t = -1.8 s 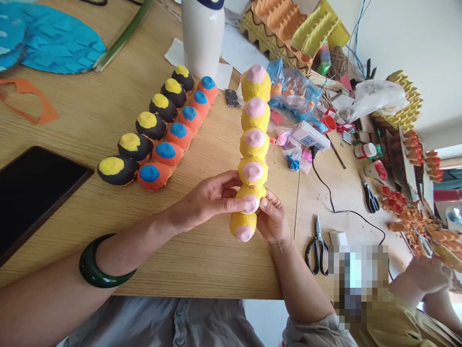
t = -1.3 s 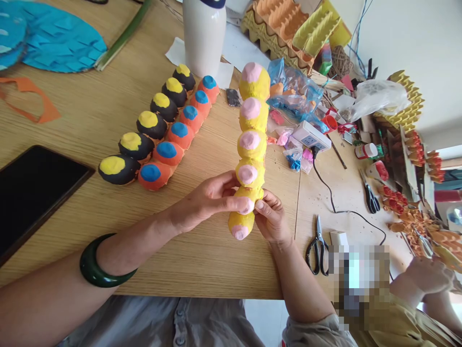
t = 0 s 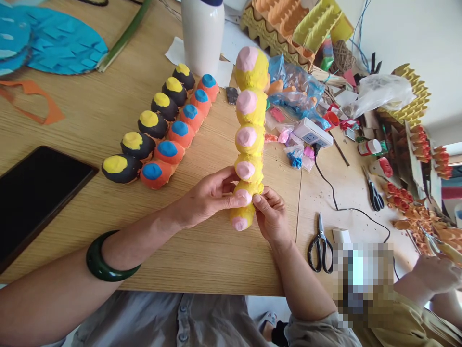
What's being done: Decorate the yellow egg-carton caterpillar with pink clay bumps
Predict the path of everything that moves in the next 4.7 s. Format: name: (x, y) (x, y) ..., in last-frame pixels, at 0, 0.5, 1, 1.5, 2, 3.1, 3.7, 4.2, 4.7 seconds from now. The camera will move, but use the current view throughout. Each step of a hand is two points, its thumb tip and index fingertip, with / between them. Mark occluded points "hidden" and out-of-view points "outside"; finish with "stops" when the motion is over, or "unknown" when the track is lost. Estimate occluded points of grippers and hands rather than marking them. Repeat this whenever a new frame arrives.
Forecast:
yellow egg-carton caterpillar with pink bumps: (249, 147) (250, 147) (248, 162) (248, 159) (254, 165) (243, 161) (245, 157) stops
small clear bag of light pink clay: (284, 135) (284, 135) (284, 135) (284, 135) (284, 135) (286, 134) (296, 127) (246, 181) (249, 191)
left hand: (251, 199)/(256, 181) (250, 195)/(254, 182) (250, 186)/(259, 180) (249, 185)/(254, 179) (258, 207)/(257, 182) (243, 198)/(236, 167) (238, 178)/(244, 168) (247, 176)/(242, 185) (246, 191)/(247, 198)
right hand: (254, 195)/(250, 196) (253, 195)/(250, 197) (259, 189)/(254, 192) (258, 190)/(252, 193) (260, 184)/(251, 196) (291, 132)/(290, 134) (300, 135)/(301, 128) (257, 189)/(250, 187) (246, 200)/(250, 192)

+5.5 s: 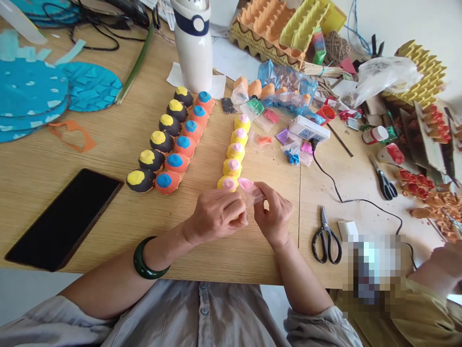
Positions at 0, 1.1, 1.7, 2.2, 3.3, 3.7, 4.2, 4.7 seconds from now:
left hand: (240, 203)/(237, 218) (241, 186)/(237, 191) (246, 190)/(238, 198) (238, 184)/(235, 191) (247, 194)/(237, 199) (240, 200)/(239, 210) (240, 196)/(247, 202) (239, 193)/(243, 197)
right hand: (259, 194)/(249, 187) (247, 196)/(243, 191) (247, 196)/(246, 197) (244, 199)/(245, 199) (240, 202)/(239, 192) (247, 200)/(243, 198) (247, 200)/(246, 206) (248, 199)/(248, 205)

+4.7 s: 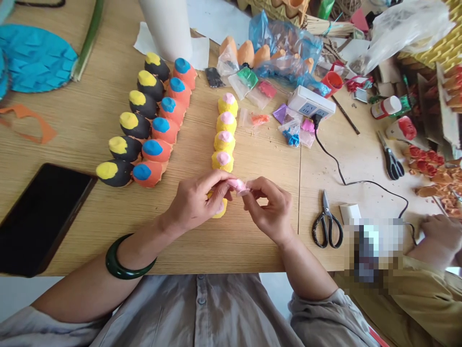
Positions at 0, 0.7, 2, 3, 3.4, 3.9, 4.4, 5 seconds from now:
small clear bag of light pink clay: (238, 185) (240, 182) (231, 166) (231, 166) (233, 167) (234, 170) (231, 169) (225, 161)
left hand: (230, 181)/(236, 186) (232, 177)/(229, 184) (227, 166)/(222, 173) (227, 167)/(222, 173) (228, 168)/(223, 174) (223, 171)/(224, 175) (220, 170)/(221, 172) (218, 162)/(217, 166)
right hand: (241, 188)/(241, 194) (249, 187)/(245, 189) (253, 175)/(250, 174) (253, 174)/(248, 172) (258, 170)/(255, 180) (254, 175)/(250, 180) (251, 177)/(249, 170) (262, 162)/(257, 170)

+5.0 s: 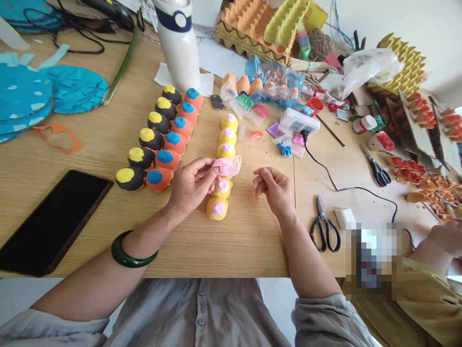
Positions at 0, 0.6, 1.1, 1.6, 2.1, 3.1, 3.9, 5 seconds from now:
small clear bag of light pink clay: (227, 166) (229, 166) (227, 165) (227, 167) (230, 170) (231, 173) (231, 173) (241, 179)
left hand: (221, 166)/(221, 171) (221, 167)/(221, 171) (221, 167)/(219, 170) (221, 168)/(218, 171) (224, 171)/(221, 173) (224, 173)/(224, 176) (224, 174)/(224, 176) (224, 178)/(226, 181)
right hand: (260, 167)/(255, 175) (254, 174)/(250, 167) (260, 160)/(252, 170) (255, 165)/(255, 171) (258, 166)/(255, 173) (258, 169)/(253, 167) (263, 167)/(259, 173) (245, 179)/(248, 187)

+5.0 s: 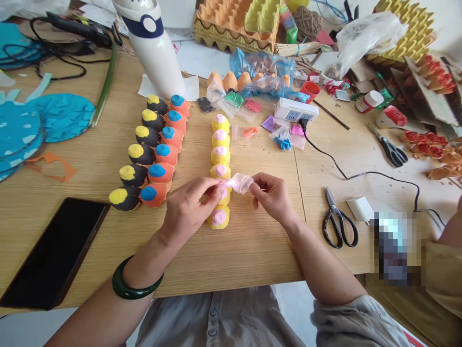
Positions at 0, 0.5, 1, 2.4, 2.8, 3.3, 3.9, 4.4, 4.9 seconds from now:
small clear bag of light pink clay: (238, 183) (238, 186) (228, 196) (222, 207) (220, 200) (220, 207) (260, 115) (248, 114) (248, 115)
left hand: (218, 185)/(222, 187) (218, 187)/(226, 181) (229, 191)/(226, 195) (225, 191)/(222, 202) (220, 184)/(218, 198) (230, 195)/(227, 202) (222, 185)/(227, 183) stops
right hand: (242, 183)/(247, 190) (240, 187)/(255, 200) (234, 195)/(241, 206) (229, 202)/(236, 211) (229, 203)/(235, 205) (227, 205)/(236, 206) (266, 122)/(271, 125) (247, 131)/(248, 131) (256, 146)/(259, 145)

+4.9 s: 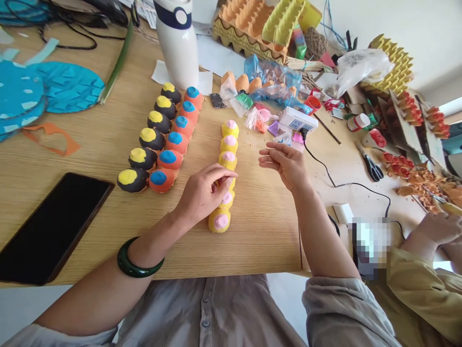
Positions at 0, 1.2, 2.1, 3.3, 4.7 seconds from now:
yellow egg-carton caterpillar with pink bumps: (227, 173) (227, 173) (227, 173) (227, 173) (237, 145)
left hand: (232, 178)/(238, 179) (227, 172)/(233, 174) (221, 168)/(218, 171) (217, 210)/(208, 196) (244, 184)/(239, 168)
right hand: (266, 147)/(268, 146) (248, 178)/(245, 182) (248, 180)/(248, 177) (244, 187)/(240, 188) (257, 184)/(256, 183)

